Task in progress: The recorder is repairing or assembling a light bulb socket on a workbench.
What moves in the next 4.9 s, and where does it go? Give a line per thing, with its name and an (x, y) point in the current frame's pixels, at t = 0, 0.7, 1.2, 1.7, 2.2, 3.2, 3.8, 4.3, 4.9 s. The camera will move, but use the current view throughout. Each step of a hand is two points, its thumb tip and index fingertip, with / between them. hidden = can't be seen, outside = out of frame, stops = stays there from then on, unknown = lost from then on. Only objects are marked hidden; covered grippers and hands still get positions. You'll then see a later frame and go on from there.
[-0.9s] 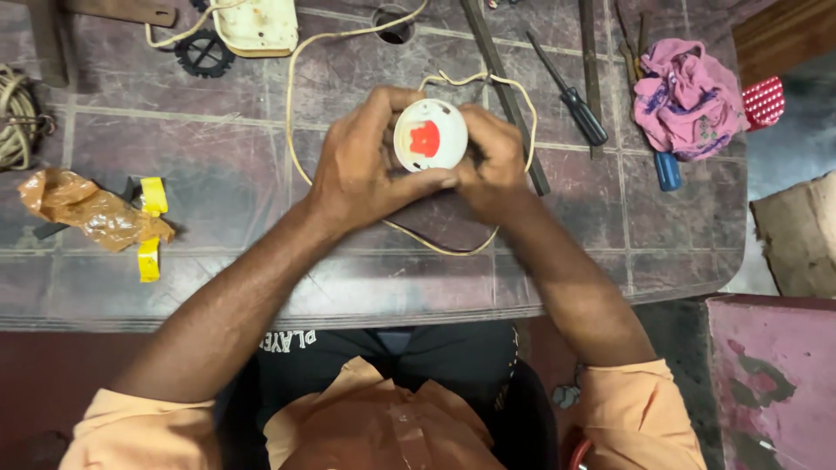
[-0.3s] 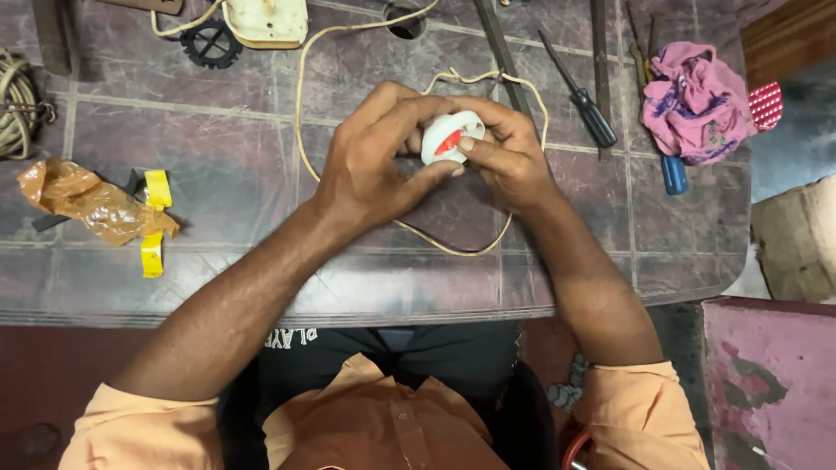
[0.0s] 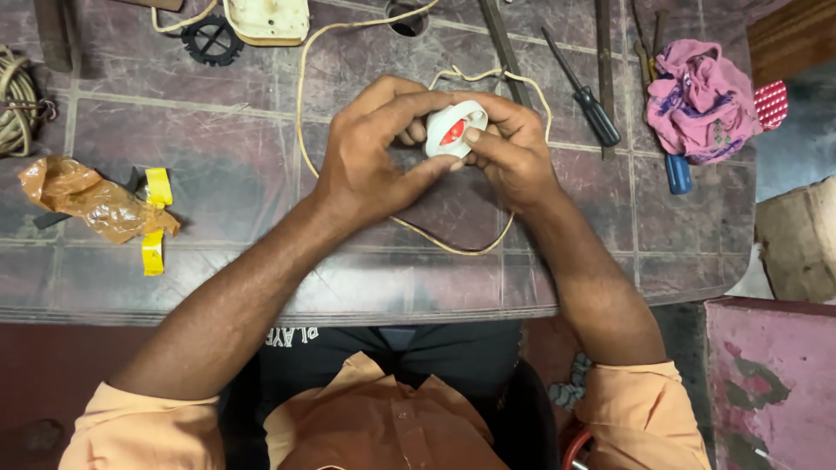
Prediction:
white and red bulb socket: (455, 131) (442, 118) (440, 121) (448, 112) (469, 107) (414, 135) (420, 151) (421, 146) (417, 140)
green-handled screwdriver: hidden hidden hidden (452, 160) (452, 160) (452, 160) (464, 151) (527, 100) (506, 164)
left hand: (459, 163)/(451, 100) (433, 124)/(428, 87) (428, 125)/(419, 105) (421, 116)/(418, 74) (440, 133)/(437, 101) (414, 163)/(418, 104) (416, 181)/(429, 130) (411, 173)/(422, 113) (427, 175)/(418, 116)
right hand: (468, 134)/(450, 98) (467, 136)/(452, 89) (468, 138)/(450, 101) (473, 131)/(458, 89) (489, 121)/(471, 80) (453, 146)/(434, 98) (467, 140)/(455, 116) (508, 87)/(502, 70) (527, 145)/(512, 110)

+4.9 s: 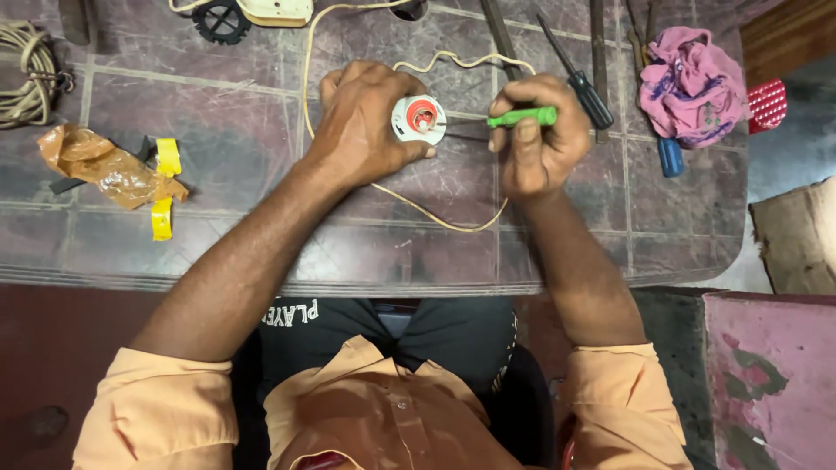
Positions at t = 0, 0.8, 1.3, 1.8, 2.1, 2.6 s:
green-handled screwdriver: (507, 119) (464, 140) (603, 70) (466, 73) (506, 63) (530, 105)
left hand: (429, 155)/(421, 97) (433, 154)/(419, 95) (421, 96)/(406, 70) (399, 74)/(395, 64) (397, 66)/(393, 51) (402, 93)/(415, 65)
right hand: (526, 117)/(513, 86) (473, 144)/(470, 118) (588, 66)/(576, 58) (468, 77)/(461, 53) (499, 54)/(498, 46) (504, 77)/(501, 66)

